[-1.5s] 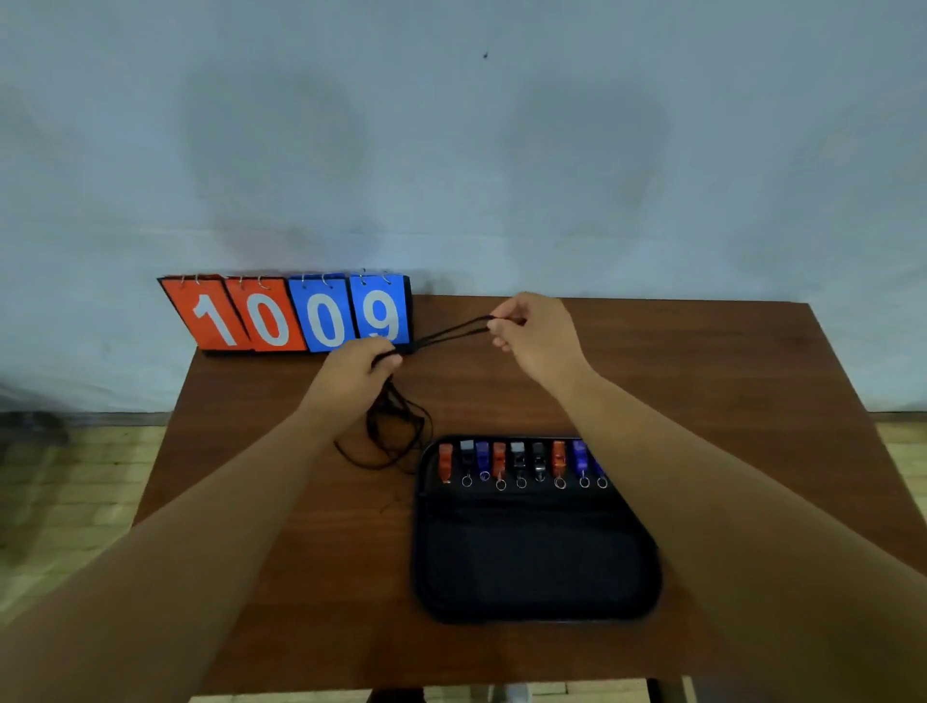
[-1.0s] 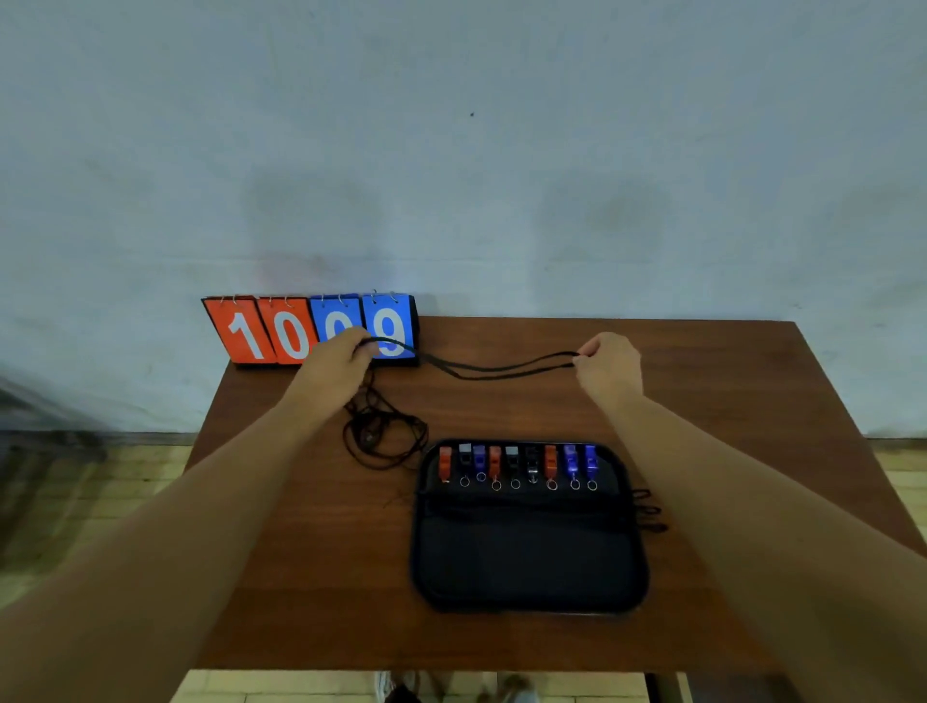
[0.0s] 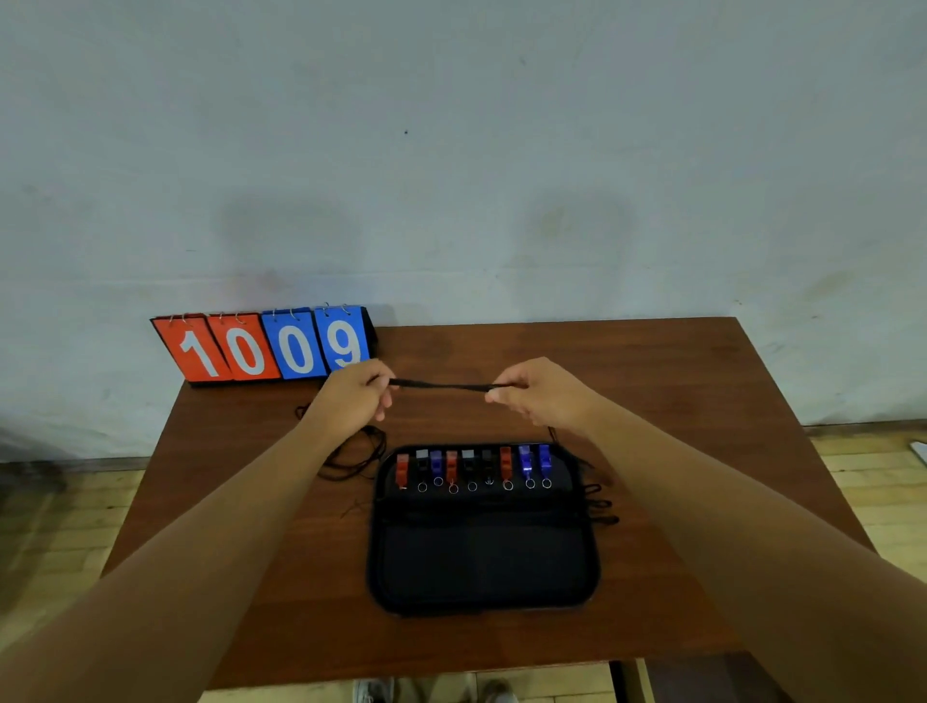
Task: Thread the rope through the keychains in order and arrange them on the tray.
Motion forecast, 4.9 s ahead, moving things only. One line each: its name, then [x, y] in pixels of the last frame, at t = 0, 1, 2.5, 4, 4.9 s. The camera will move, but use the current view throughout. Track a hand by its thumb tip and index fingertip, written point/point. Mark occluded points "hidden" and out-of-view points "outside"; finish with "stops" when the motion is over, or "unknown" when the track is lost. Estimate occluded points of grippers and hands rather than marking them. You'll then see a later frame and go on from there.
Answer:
black lanyard cord: [446, 386] [473, 512] [480, 518] hidden hidden
black lanyard cord: hidden hidden hidden [363, 409] [378, 332]
left hand: [383, 375]/[397, 388] [389, 515]/[395, 514] [393, 523]/[393, 512] [347, 404]/[349, 406] [321, 339]/[339, 334]
right hand: [490, 393]/[489, 403] [555, 514]/[545, 511] [571, 524]/[572, 513] [383, 409]/[382, 415] [423, 327]/[414, 330]

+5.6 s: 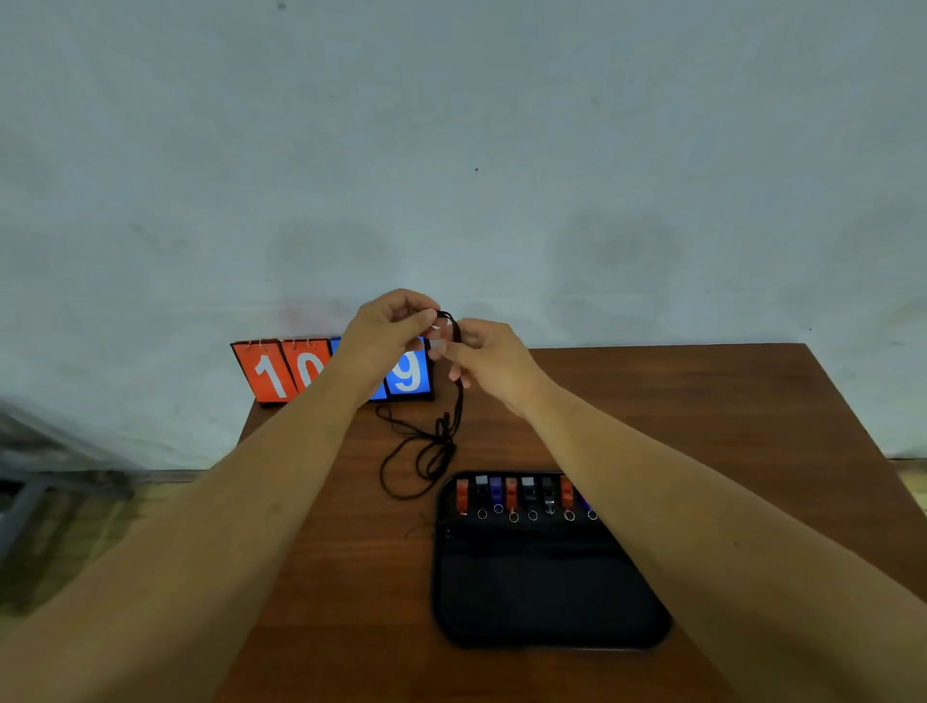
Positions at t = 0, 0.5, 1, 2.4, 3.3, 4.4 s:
black lanyard cord: [455, 336] [460, 346] [483, 371] [507, 358] [510, 335] [494, 364]
left hand: [428, 314]/[437, 310] [392, 314]/[402, 314] [429, 368]/[428, 375] [459, 348]/[472, 360] [467, 330]/[475, 353] [425, 366]/[432, 366]
right hand: [440, 341]/[438, 339] [500, 378]/[495, 387] [529, 363]/[528, 367] [524, 364]/[520, 369] [537, 353]/[537, 365] [547, 365]/[540, 372]

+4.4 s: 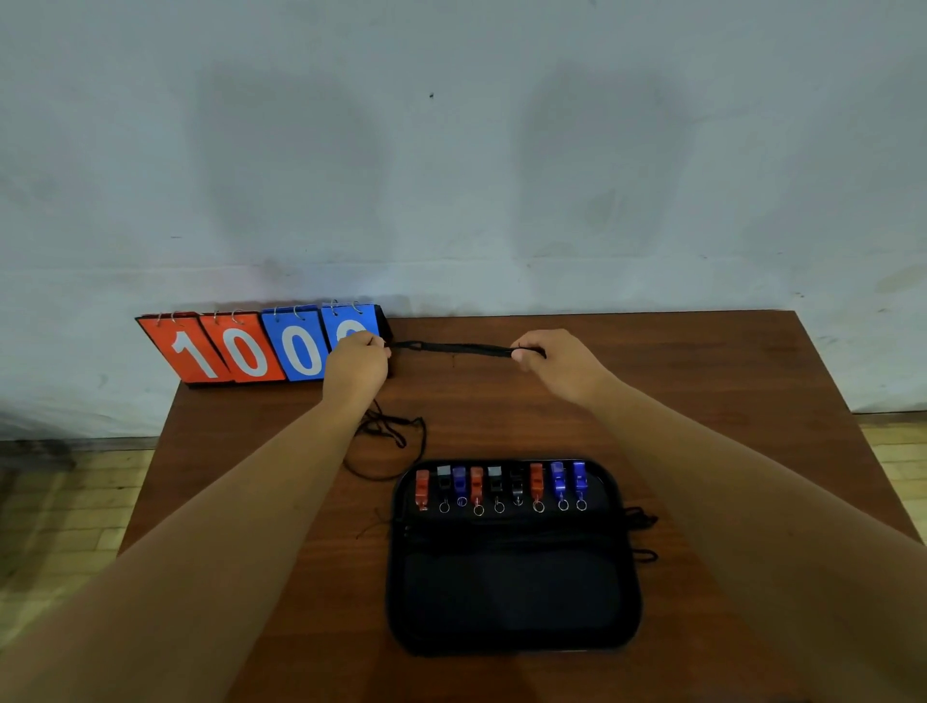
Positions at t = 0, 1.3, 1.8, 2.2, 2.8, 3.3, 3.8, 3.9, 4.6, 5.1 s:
black lanyard cord: [456, 348] [489, 363] [506, 484] [508, 558] [511, 564] [512, 553] hidden hidden hidden hidden
black lanyard cord: hidden hidden [348, 453] [348, 453] [348, 453] [348, 453] [348, 453] [348, 453] [371, 440] [370, 422]
left hand: [374, 349]/[383, 348] [492, 404]/[466, 327] [430, 501]/[438, 515] [417, 566]/[423, 573] [407, 568]/[408, 562] [412, 554]/[412, 547] [393, 518]/[388, 513] [385, 496]/[383, 492] [378, 432]/[362, 439] [363, 409]/[359, 417]
right hand: [518, 350]/[510, 358] [513, 358]/[502, 361] [579, 480]/[568, 485] [599, 554]/[597, 557] [617, 565]/[612, 563] [619, 558]/[612, 548] [584, 507]/[580, 499] [554, 484]/[551, 477] [414, 431]/[419, 426] [393, 429]/[389, 417]

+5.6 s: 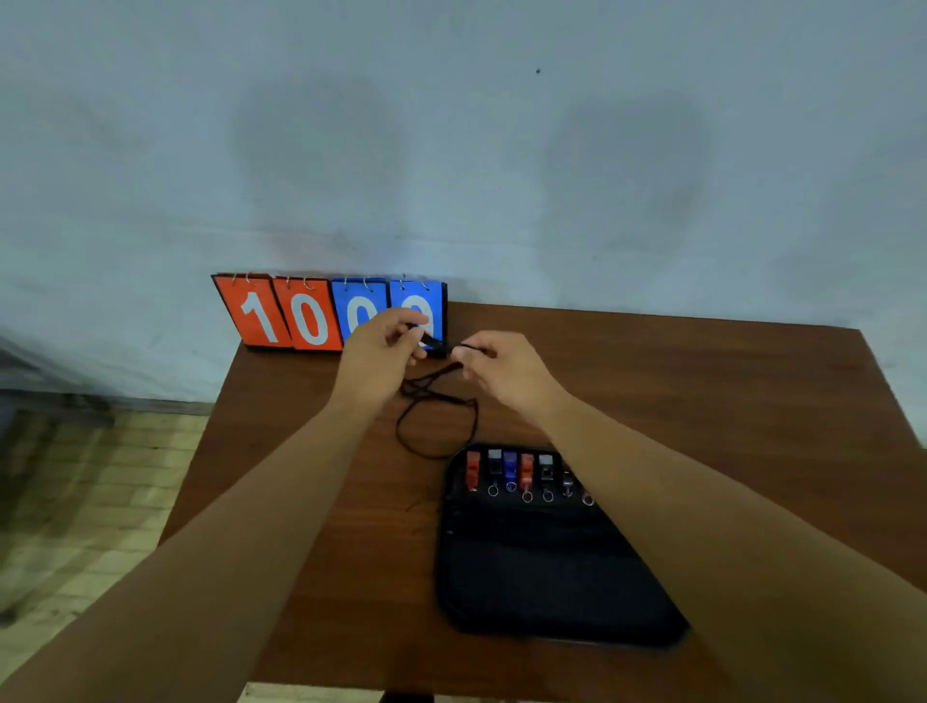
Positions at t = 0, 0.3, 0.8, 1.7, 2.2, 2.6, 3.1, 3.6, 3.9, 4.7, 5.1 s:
black lanyard cord: [439, 345] [479, 331] [546, 411] [566, 544] [561, 563] [562, 566] [555, 554] hidden hidden hidden hidden
black lanyard cord: [435, 406] [435, 406] [435, 406] [435, 406] [435, 406] [435, 406] [435, 406] [435, 406] [435, 406] [438, 398] [442, 364]
left hand: [415, 330]/[424, 317] [421, 327]/[426, 329] [460, 395]/[449, 412] [464, 533]/[465, 536] [452, 552]/[453, 551] [456, 555]/[458, 552] [453, 539]/[453, 533] [432, 502]/[429, 499] [405, 456]/[409, 454] [414, 399]/[411, 395] [418, 361]/[413, 364]
right hand: [460, 349]/[459, 363] [517, 329]/[511, 336] [625, 415]/[638, 441] [679, 548]/[664, 553] [677, 581]/[664, 573] [678, 581]/[677, 584] [666, 568]/[661, 558] [627, 521]/[632, 509] [542, 444]/[543, 442] [474, 397]/[472, 399] [487, 363]/[483, 363]

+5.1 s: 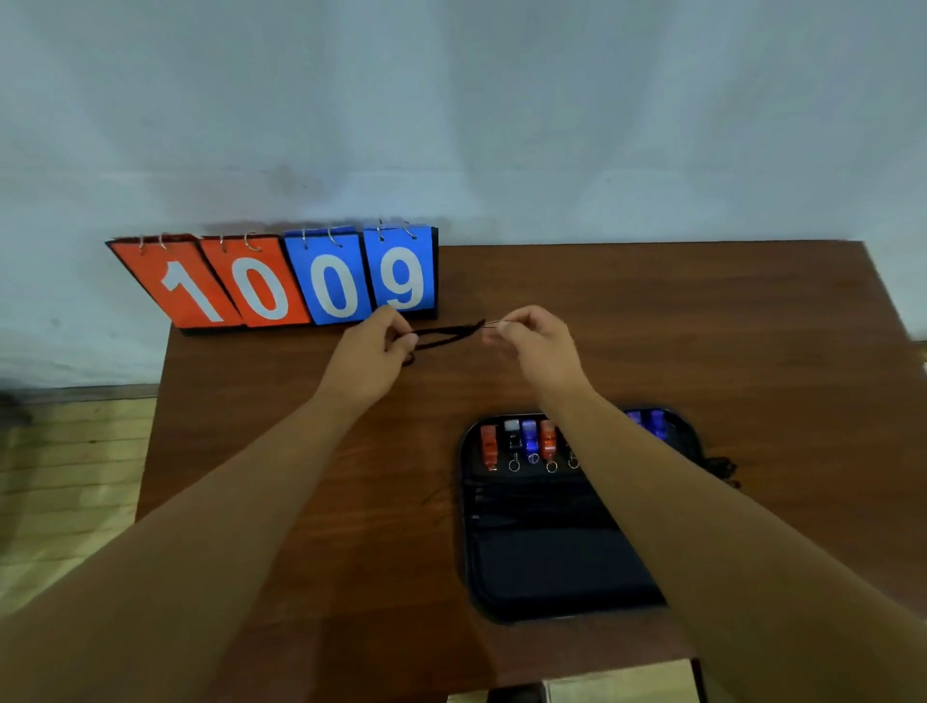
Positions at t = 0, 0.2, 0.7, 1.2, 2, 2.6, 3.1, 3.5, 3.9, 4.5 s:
black lanyard cord: [446, 333] [468, 321] [742, 416] outside [746, 405] [621, 529] [602, 553] [592, 538] stops
left hand: [416, 333]/[410, 338] [436, 320]/[435, 314] [723, 368]/[689, 297] outside [642, 399]/[640, 396] [515, 546]/[527, 545] [491, 565]/[494, 562] [480, 551]/[482, 545] [482, 541]/[485, 532] [478, 556]/[468, 535]
right hand: [502, 327]/[496, 328] [540, 305]/[537, 310] [734, 329]/[720, 327] outside/[866, 347] [845, 406]/[811, 400] [737, 517]/[710, 510] [717, 546]/[700, 539] [706, 533]/[695, 524] [704, 529]/[696, 517] [728, 544]/[725, 521]

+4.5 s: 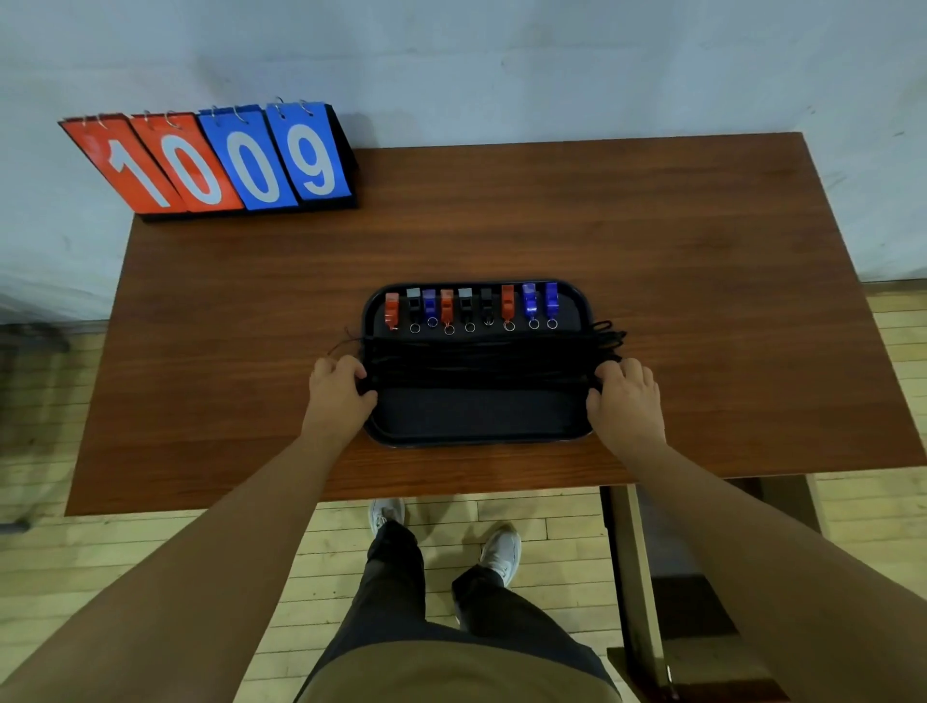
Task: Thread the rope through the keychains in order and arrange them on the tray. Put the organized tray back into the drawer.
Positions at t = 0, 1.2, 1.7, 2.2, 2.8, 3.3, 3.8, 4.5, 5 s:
black tray with whistles: [479, 362] [458, 347] [456, 337] [456, 334] [519, 325] [695, 354] [859, 472] outside [837, 635]
left hand: [370, 393]/[363, 377] [393, 387]/[380, 381] [383, 347]/[364, 349] [368, 342]/[373, 350] [414, 302]/[417, 315] [596, 269]/[592, 291] [780, 344]/[760, 364] [835, 506]/[819, 521] [748, 607]/[744, 622]
right hand: [597, 391]/[601, 375] [552, 352]/[566, 376] [549, 267]/[552, 268] [536, 295]/[527, 299] [621, 310]/[612, 310] [861, 390]/[841, 385] outside outside outside

